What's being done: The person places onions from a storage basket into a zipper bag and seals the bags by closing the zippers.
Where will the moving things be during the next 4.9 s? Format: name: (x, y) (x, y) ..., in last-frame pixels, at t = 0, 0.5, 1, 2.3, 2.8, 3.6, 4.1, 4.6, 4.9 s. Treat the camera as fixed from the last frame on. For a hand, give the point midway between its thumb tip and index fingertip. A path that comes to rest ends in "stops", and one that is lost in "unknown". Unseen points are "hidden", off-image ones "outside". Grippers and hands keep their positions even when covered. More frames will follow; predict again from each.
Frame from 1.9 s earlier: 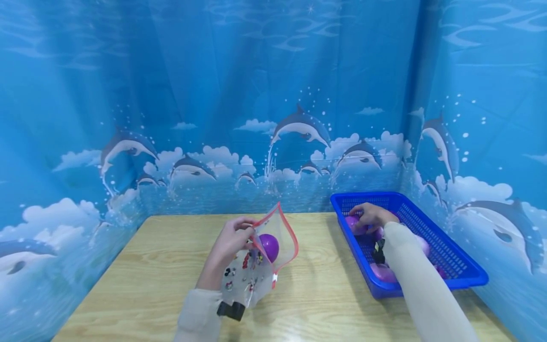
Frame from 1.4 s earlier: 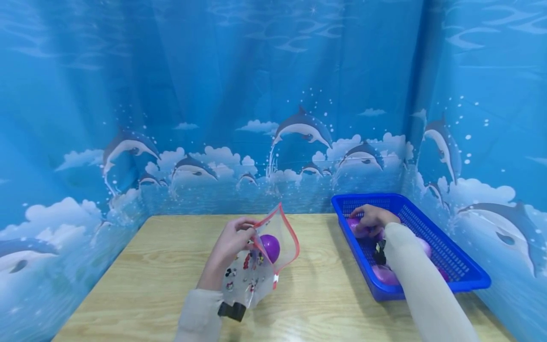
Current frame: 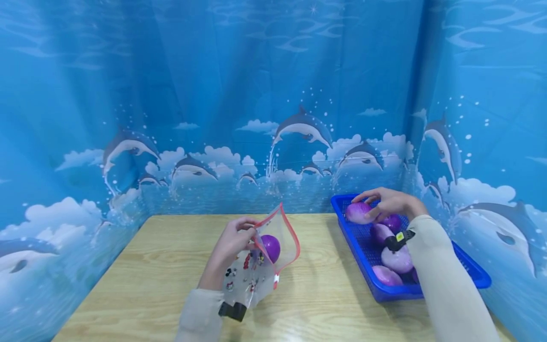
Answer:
purple onion: (269, 248) (269, 248) (269, 248) (270, 250) (269, 250) (256, 253) (250, 258) (237, 269) (235, 269)
light purple onion: (359, 213) (348, 206) (327, 212) (298, 230) (289, 235) (278, 237) (270, 241) (257, 261) (255, 261)
right hand: (359, 211) (347, 204) (327, 211) (297, 229) (287, 237) (273, 239) (267, 243) (264, 255) (268, 251)

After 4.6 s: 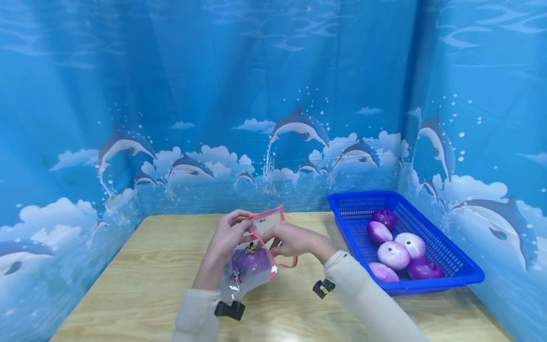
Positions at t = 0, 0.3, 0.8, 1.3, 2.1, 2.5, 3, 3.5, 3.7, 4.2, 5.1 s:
clear zipper bag with red zip and cartoon prints: (253, 259) (253, 259) (252, 260) (249, 261) (245, 265) (244, 267) (244, 266) (244, 266) (244, 266) (243, 269) (241, 271)
purple onion: (235, 268) (233, 268) (231, 270) (230, 272) (228, 276) (228, 277) (229, 276) stops
light purple onion: (255, 259) (253, 260) (252, 262) (250, 263) (249, 265) (250, 267) (251, 265) (252, 265) (252, 265) (252, 269) (251, 271)
left hand: (252, 219) (252, 219) (253, 220) (252, 223) (255, 226) (256, 229) (255, 226) (255, 227) (256, 231) (258, 234) (258, 235)
right hand: (262, 253) (265, 250) (280, 238) (292, 231) (306, 225) (305, 231) (289, 254) (285, 284) (290, 287) (290, 285) (310, 258)

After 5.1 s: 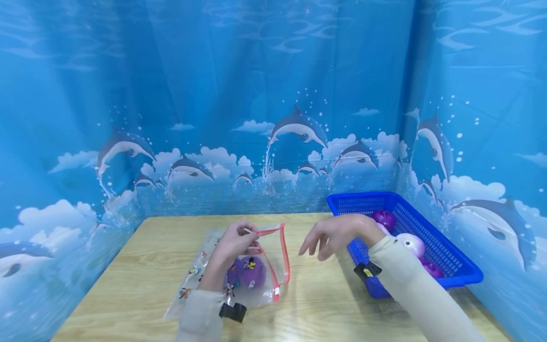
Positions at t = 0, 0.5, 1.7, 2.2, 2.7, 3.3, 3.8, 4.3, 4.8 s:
right hand: (309, 259) (329, 241) (349, 228) (365, 225) (372, 227) (371, 231) stops

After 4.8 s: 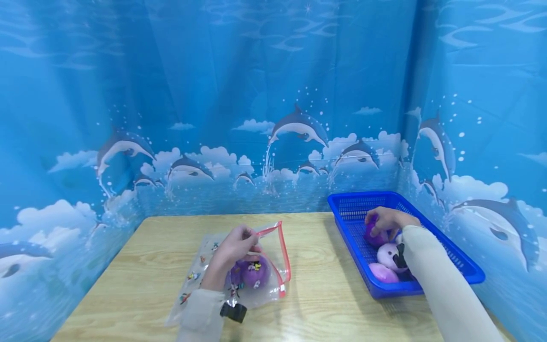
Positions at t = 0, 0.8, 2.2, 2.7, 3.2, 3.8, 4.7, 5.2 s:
clear zipper bag with red zip and cartoon prints: (243, 272) (244, 272) (244, 270) (245, 269) (246, 268) (246, 266) (248, 261) (248, 259)
light purple onion: (255, 272) (255, 272) (254, 271) (255, 270) (256, 268) (257, 266) (257, 260) (257, 258)
purple onion with pale end: (377, 232) (377, 231) (357, 213) (344, 216) (322, 222) (301, 232) (286, 243) (282, 245)
left hand: (256, 238) (256, 238) (256, 234) (256, 232) (255, 231) (254, 229) (252, 223) (252, 222)
right hand: (369, 231) (371, 229) (353, 207) (339, 209) (316, 217) (296, 228) (281, 238) (278, 241)

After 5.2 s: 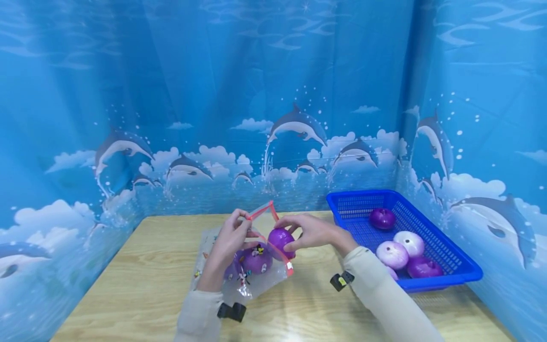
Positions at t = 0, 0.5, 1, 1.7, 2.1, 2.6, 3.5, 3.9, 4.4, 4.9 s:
light purple onion: (256, 257) (253, 261) (248, 266) (239, 274) stops
purple onion with pale end: (281, 244) (278, 247) (273, 250) (264, 259) stops
right hand: (277, 240) (277, 243) (275, 246) (276, 251) (277, 248) (285, 239) (299, 231) (307, 228) (328, 222) (341, 222)

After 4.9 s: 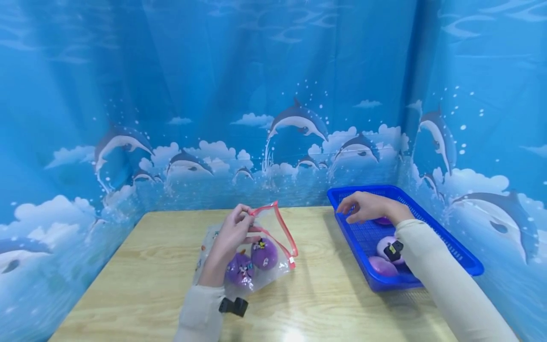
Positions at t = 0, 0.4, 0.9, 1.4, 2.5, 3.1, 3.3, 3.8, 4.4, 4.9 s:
dark purple onion with pale end: (384, 219) (384, 219) (384, 219) (383, 214) (379, 221) (379, 222) (378, 222) (375, 222) (372, 219) (365, 237)
right hand: (342, 218) (353, 219) (370, 208) (383, 208) (378, 215) (374, 217) (374, 218) (370, 219) (367, 217) (369, 221)

